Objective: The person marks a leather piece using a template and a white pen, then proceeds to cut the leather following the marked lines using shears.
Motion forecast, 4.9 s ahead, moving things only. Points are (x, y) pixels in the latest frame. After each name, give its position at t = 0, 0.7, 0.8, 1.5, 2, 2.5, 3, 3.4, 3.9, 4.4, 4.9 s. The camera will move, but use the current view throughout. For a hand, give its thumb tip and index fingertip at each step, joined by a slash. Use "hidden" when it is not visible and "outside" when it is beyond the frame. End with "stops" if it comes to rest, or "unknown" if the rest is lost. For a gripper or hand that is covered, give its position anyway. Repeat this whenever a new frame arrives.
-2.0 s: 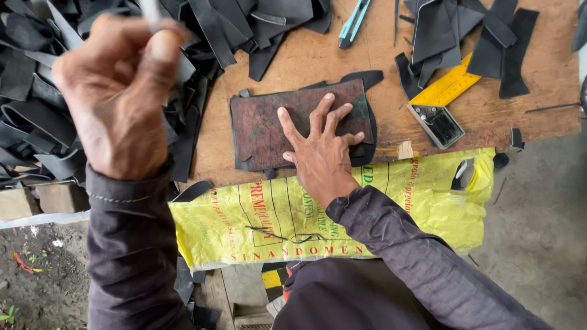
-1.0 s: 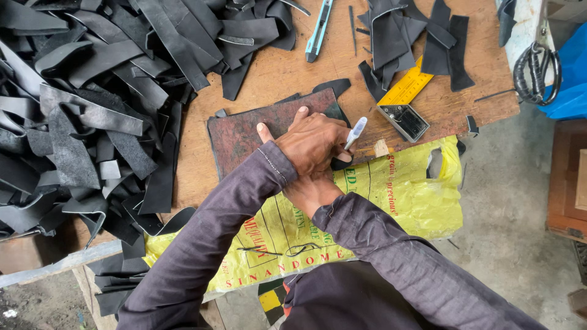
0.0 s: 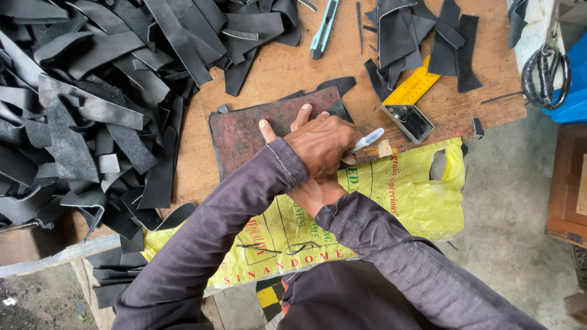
white pen: (367, 140) (363, 126) (365, 122) (364, 136) (372, 132) (370, 122) (365, 129) (366, 87) (365, 98) (353, 43) (354, 41)
left hand: (338, 136)/(337, 125) (343, 148)/(357, 142) (346, 144)/(354, 139) (346, 144)/(353, 140) (339, 138)/(356, 127) (334, 141)/(357, 126) (343, 138)/(335, 128) (363, 121)/(359, 112) (362, 132)/(356, 124) (338, 79)/(342, 69) (336, 76)/(344, 62)
right hand: (269, 169)/(273, 128) (272, 167)/(269, 130) (272, 167)/(270, 130) (267, 167)/(266, 126) (267, 173)/(267, 132) (268, 172)/(269, 129) (277, 168)/(272, 139) (287, 166)/(277, 151) (277, 163)/(267, 130) (280, 168)/(284, 145) (280, 169)/(277, 141)

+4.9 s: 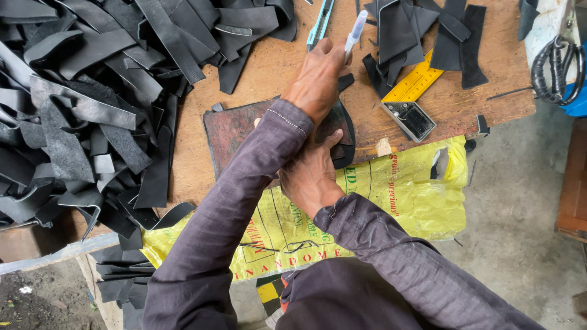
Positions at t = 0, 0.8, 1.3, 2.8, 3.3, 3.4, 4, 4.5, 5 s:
white pen: (354, 35) (357, 82) (359, 91) (304, 72) (307, 71) (308, 72) (304, 58) (307, 66) (292, 68)
left hand: (336, 72)/(344, 58) (355, 123)/(356, 116) (352, 131)/(359, 121) (311, 92)/(307, 81) (315, 89)/(305, 80) (316, 88)/(306, 81) (317, 77)/(316, 71) (326, 81)/(320, 77) (308, 86)/(301, 79)
right hand: (279, 168)/(277, 139) (274, 164)/(267, 132) (274, 167)/(272, 136) (271, 168)/(270, 139) (268, 168)/(268, 138) (269, 169)/(266, 137) stops

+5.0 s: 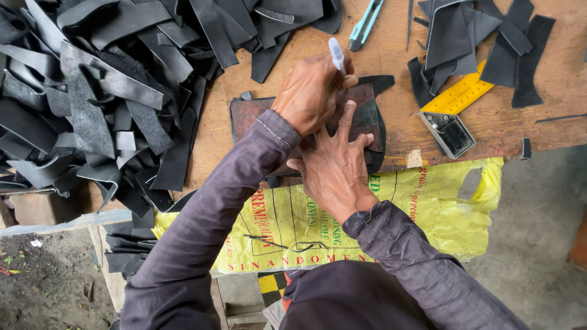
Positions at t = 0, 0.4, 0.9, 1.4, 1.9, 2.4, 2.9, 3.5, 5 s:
white pen: (338, 57) (333, 59) (327, 48) (313, 71) (297, 65) (365, 70) (208, 101) (179, 141) (246, 76)
left hand: (351, 80)/(346, 71) (335, 82)/(330, 78) (343, 69)/(346, 64) (325, 90)/(322, 84) (297, 94)/(299, 84) (323, 82)/(334, 77) (244, 100)/(248, 100) (217, 127)/(221, 124) (236, 105)/(233, 106)
right hand: (294, 163)/(291, 128) (292, 163)/(296, 127) (295, 165)/(294, 133) (294, 166)/(290, 134) (294, 167)/(292, 134) (295, 166)/(294, 135) (292, 166)/(284, 121) (276, 171)/(256, 117) (276, 171)/(252, 116)

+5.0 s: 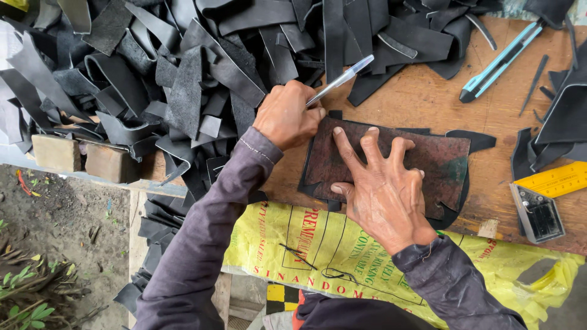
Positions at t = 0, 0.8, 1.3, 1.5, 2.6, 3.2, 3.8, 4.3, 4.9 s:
white pen: (339, 81) (300, 54) (352, 123) (350, 118) (331, 74) (251, 28) (305, 70) (310, 77) (310, 67)
left hand: (319, 107)/(314, 106) (289, 105)/(286, 104) (328, 135)/(326, 115) (326, 134)/(320, 109) (321, 108)/(310, 107) (275, 68)/(282, 81) (336, 101)/(329, 95) (336, 104)/(334, 99) (327, 97)/(322, 94)

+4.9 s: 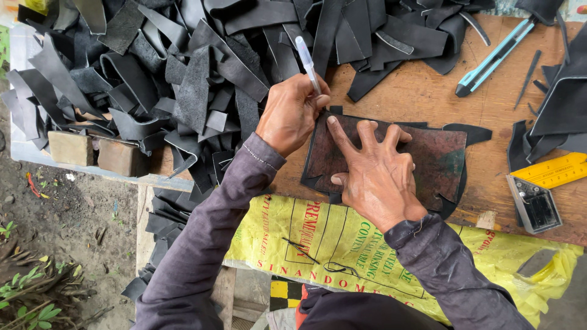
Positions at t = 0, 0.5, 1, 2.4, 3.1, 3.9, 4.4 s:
white pen: (309, 68) (313, 69) (320, 73) (326, 85) (407, 96) (328, 87) (405, 102)
left hand: (326, 96)/(321, 93) (329, 98)/(324, 93) (331, 102)/(327, 95) (338, 107)/(340, 99) (390, 119)/(389, 115) (338, 107)/(344, 102) (397, 119)/(393, 111)
right hand: (336, 182)/(331, 118) (337, 181)/(332, 118) (336, 182)/(332, 119) (336, 175)/(353, 127) (336, 176)/(357, 151) (337, 177)/(355, 130) (338, 178)/(354, 150)

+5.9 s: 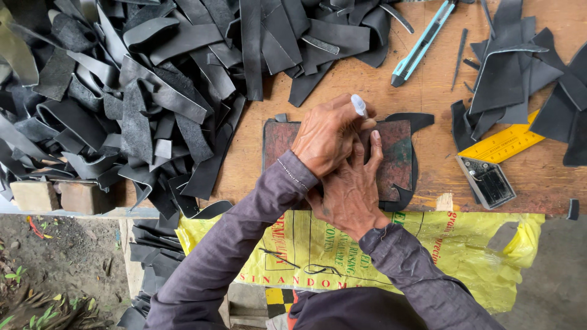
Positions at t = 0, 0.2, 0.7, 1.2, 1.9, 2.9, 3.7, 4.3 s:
white pen: (360, 107) (354, 104) (352, 108) (334, 87) (382, 94) (253, 156) (238, 138) (249, 139)
left hand: (366, 123)/(365, 114) (360, 124)/(365, 114) (361, 123)/(362, 114) (342, 113)/(341, 104) (351, 119)/(356, 109) (275, 187)/(280, 164) (259, 135)/(261, 129) (263, 135)/(262, 129)
right hand: (303, 186)/(311, 137) (302, 187)/(311, 141) (302, 187)/(307, 142) (299, 183)/(308, 149) (300, 185)/(306, 143) (298, 189)/(290, 146) (290, 190)/(279, 132) (290, 191)/(279, 133)

